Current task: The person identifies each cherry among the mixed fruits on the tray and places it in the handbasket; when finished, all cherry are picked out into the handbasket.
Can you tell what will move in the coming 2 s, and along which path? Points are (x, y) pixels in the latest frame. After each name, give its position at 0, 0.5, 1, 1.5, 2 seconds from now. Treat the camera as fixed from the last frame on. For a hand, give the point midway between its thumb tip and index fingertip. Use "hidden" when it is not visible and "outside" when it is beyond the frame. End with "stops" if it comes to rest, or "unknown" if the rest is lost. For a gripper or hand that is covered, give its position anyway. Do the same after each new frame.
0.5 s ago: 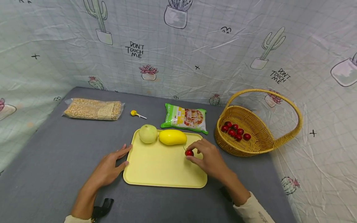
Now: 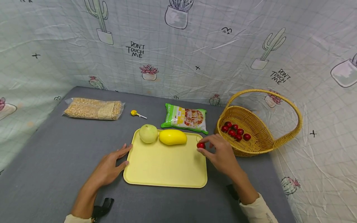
red cherry: (201, 146) (214, 141) (223, 138) (233, 136) (242, 136)
right hand: (197, 148) (210, 142) (220, 140) (232, 137) (240, 136)

